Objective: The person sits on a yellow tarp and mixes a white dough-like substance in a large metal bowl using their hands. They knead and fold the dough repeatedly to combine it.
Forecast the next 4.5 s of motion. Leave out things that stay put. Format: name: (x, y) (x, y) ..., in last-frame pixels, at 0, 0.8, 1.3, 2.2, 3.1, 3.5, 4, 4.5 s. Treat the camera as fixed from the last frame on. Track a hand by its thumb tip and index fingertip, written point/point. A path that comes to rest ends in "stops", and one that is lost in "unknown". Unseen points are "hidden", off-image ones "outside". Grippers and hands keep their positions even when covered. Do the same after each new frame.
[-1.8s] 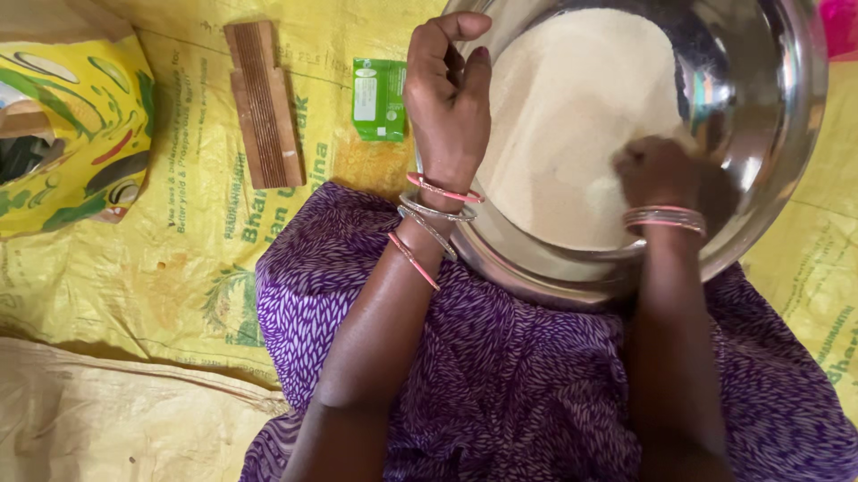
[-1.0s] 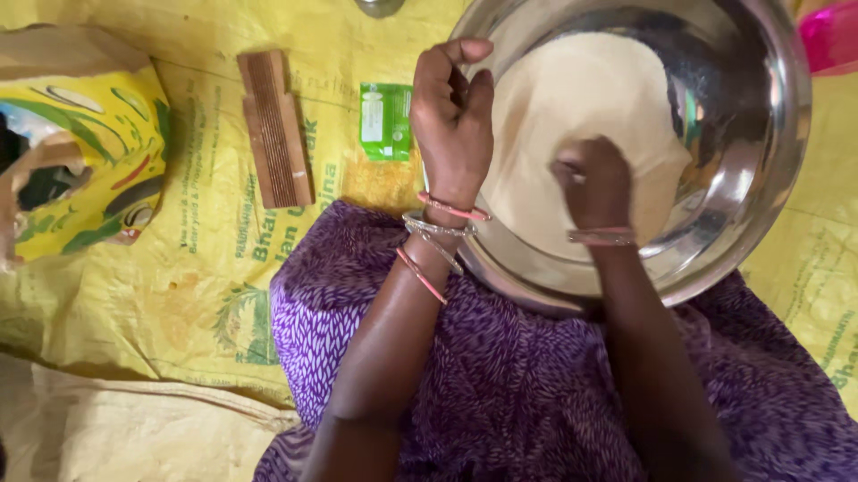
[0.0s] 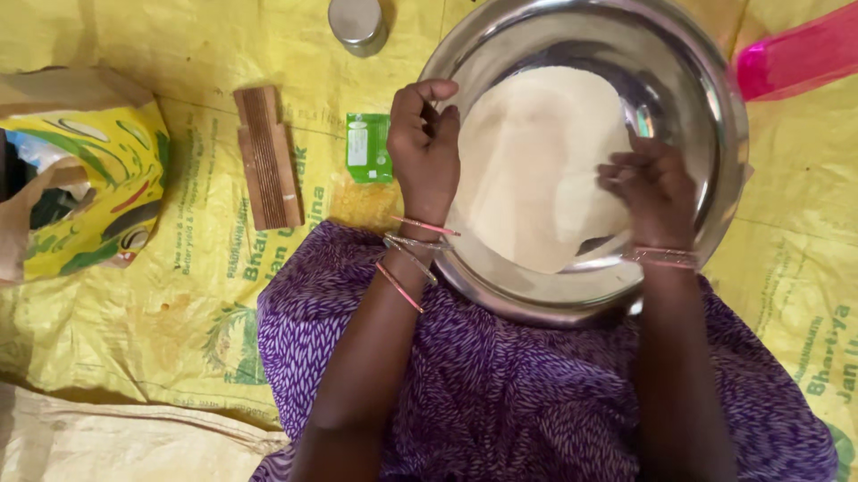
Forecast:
white flour mixture: (543, 167) (552, 169) (550, 168) (549, 168) (557, 162) stops
left hand: (457, 115)/(449, 95) (467, 116)/(459, 95) (465, 119)/(458, 96) (461, 119)/(454, 97) (466, 120)/(458, 99) (466, 120)/(457, 99) (457, 116)/(448, 95) (440, 140)/(419, 127)
right hand: (608, 184)/(613, 156) (589, 201)/(588, 163) (537, 246)/(518, 224) (569, 203)/(576, 157) (581, 192)/(582, 157) (655, 190)/(655, 182) (625, 158)/(626, 140) (628, 170)/(622, 154)

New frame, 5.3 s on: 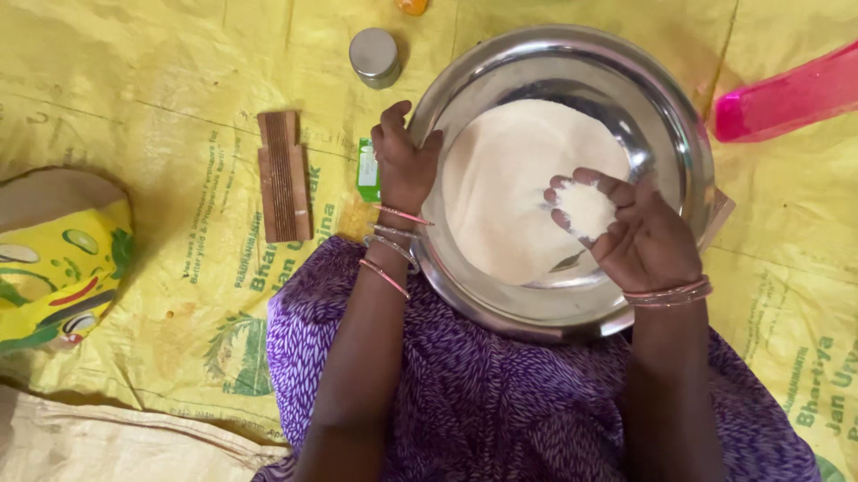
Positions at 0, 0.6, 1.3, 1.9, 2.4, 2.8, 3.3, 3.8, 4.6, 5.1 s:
large steel bowl: (560, 182) (560, 182) (560, 182) (579, 153) (594, 135) (608, 119) (581, 142) (575, 144) (569, 140) (569, 149)
white flour mixture: (530, 187) (549, 192) (565, 174) (553, 152) (579, 173) (571, 161) (548, 175) (542, 162) (530, 163) (527, 175)
left hand: (439, 137)/(403, 106) (405, 127)/(374, 131) (399, 131)/(386, 138) (468, 194)/(460, 178) (470, 186)/(466, 177) (467, 184)/(448, 183) (474, 192)/(461, 191) (468, 189)/(450, 160) (461, 185)/(435, 156) (433, 182)/(396, 161)
right hand: (637, 193)/(593, 183) (717, 125)/(714, 75) (642, 215)/(672, 183) (663, 220)/(680, 215) (666, 221)/(701, 207) (672, 235)/(730, 210) (644, 217)/(708, 201) (500, 179)/(545, 126) (558, 204)/(562, 183) (595, 194)/(596, 180)

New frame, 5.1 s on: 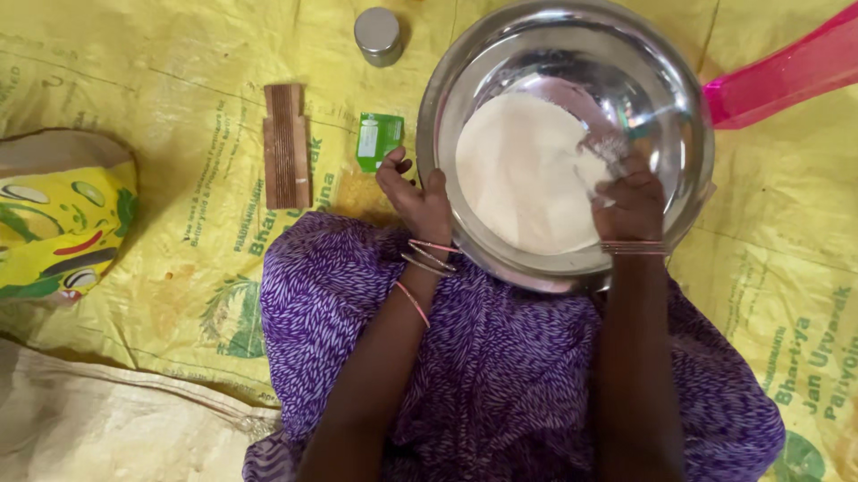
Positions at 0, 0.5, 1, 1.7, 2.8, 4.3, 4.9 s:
left hand: (438, 175)/(403, 153) (426, 173)/(377, 164) (426, 172)/(382, 160) (433, 170)/(387, 158) stops
right hand: (592, 194)/(593, 179) (564, 205)/(563, 195) (531, 210)/(532, 212) (572, 182)/(570, 189) (542, 215)/(542, 213) (577, 176)/(580, 180) (609, 162)/(578, 171)

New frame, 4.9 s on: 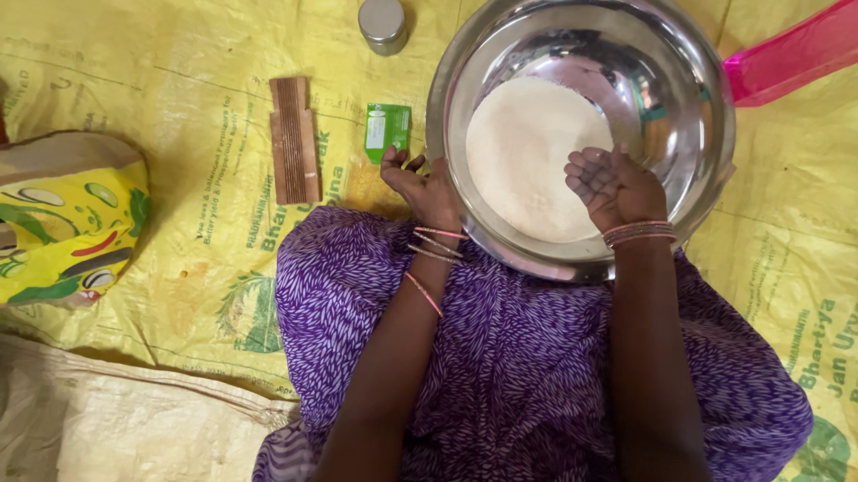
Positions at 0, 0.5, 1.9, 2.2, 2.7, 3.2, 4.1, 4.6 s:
left hand: (442, 159)/(398, 149) (442, 160)/(396, 149) (444, 162)/(399, 149) (443, 162)/(396, 149) (445, 164)/(399, 152) (448, 153)/(399, 153) (472, 178)/(454, 158) (469, 178)/(455, 160)
right hand: (622, 146)/(591, 156) (600, 157)/(585, 157) (603, 158)/(590, 155) (599, 160)/(602, 159) (609, 158)/(600, 162) (591, 177)/(591, 164) (561, 210)/(580, 199) (538, 196)/(538, 180)

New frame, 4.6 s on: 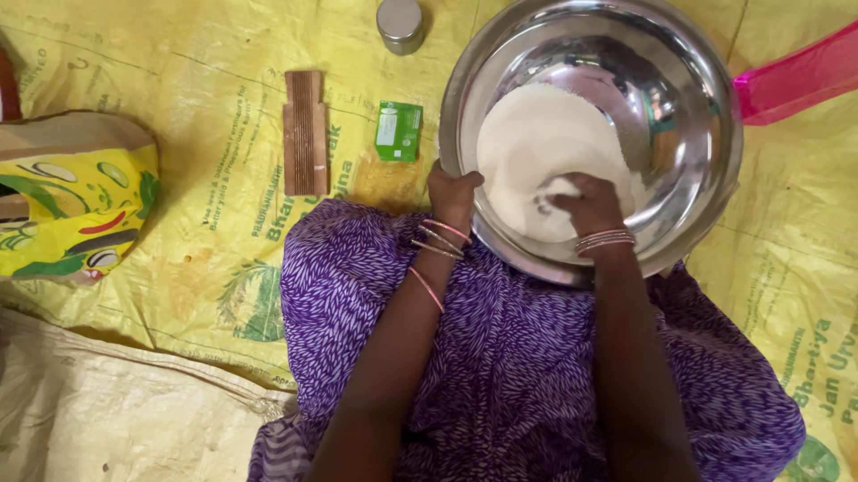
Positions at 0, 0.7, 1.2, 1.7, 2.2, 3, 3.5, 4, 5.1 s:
large steel bowl: (590, 138) (593, 140) (594, 138) (592, 138) (590, 135) (591, 138) (589, 144) (597, 157) (608, 173)
white flour mixture: (551, 161) (548, 164) (548, 163) (551, 162) (546, 162) (546, 159) (549, 154) (574, 165) (588, 184)
left hand: (481, 176)/(468, 158) (483, 176)/(470, 159) (483, 175)/(469, 158) (481, 176)/(468, 158) (481, 175)/(467, 157) (480, 169)/(472, 156) (479, 197)/(466, 165) (482, 199)/(470, 162) (487, 201)/(482, 159)
right hand: (550, 197)/(551, 181) (642, 149)/(581, 148) (605, 168)/(609, 150) (644, 157)/(645, 146) (585, 183)/(604, 154) (578, 166)/(584, 147) (507, 226)/(499, 210) (665, 158)/(639, 137) (606, 224)/(640, 193)

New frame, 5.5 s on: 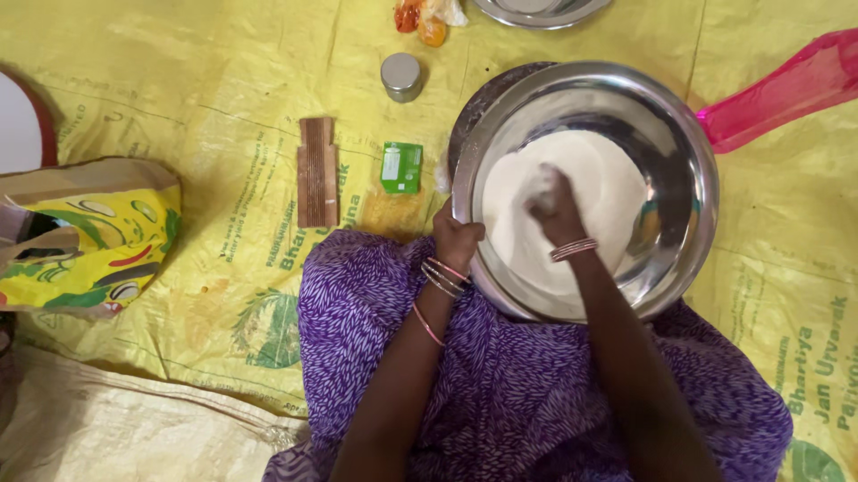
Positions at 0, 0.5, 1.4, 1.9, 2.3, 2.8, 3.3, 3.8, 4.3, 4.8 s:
left hand: (482, 229)/(473, 189) (480, 228)/(476, 194) (484, 229)/(478, 189) (487, 229)/(478, 190) (485, 231)/(476, 190) (484, 231)/(475, 193) (493, 233)/(491, 201) (483, 230)/(477, 195) (480, 230)/(472, 194) (479, 229)/(470, 197)
right hand: (524, 205)/(545, 167) (511, 216)/(506, 182) (565, 181)/(573, 147) (508, 223)/(526, 182) (628, 167)/(620, 146) (622, 209)/(626, 199) (505, 227)/(528, 182) (610, 206)/(591, 190) (709, 170)/(611, 164) (666, 203)/(665, 175)

